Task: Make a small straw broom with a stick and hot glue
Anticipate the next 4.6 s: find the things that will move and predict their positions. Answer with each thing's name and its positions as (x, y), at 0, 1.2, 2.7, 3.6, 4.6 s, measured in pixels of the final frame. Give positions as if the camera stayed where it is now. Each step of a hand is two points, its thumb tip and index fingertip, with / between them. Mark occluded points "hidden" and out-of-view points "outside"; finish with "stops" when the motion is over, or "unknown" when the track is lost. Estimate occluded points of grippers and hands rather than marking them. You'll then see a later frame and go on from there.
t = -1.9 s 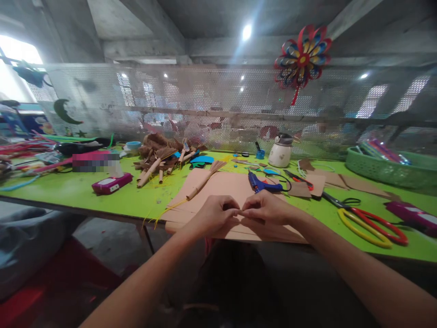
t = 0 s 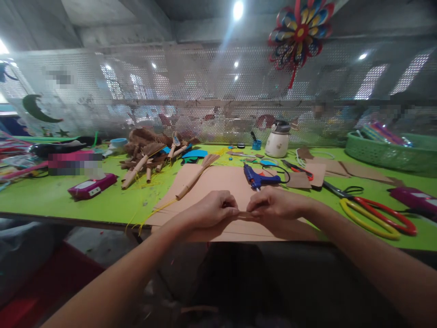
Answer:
left hand: (235, 211)/(237, 213) (237, 212)/(239, 214) (237, 215)/(237, 220) (231, 220)/(231, 223) (232, 230)/(229, 232)
right hand: (255, 214)/(251, 219) (245, 214)/(244, 216) (251, 214)/(251, 218) (252, 219)/(254, 223) (258, 226)/(254, 230)

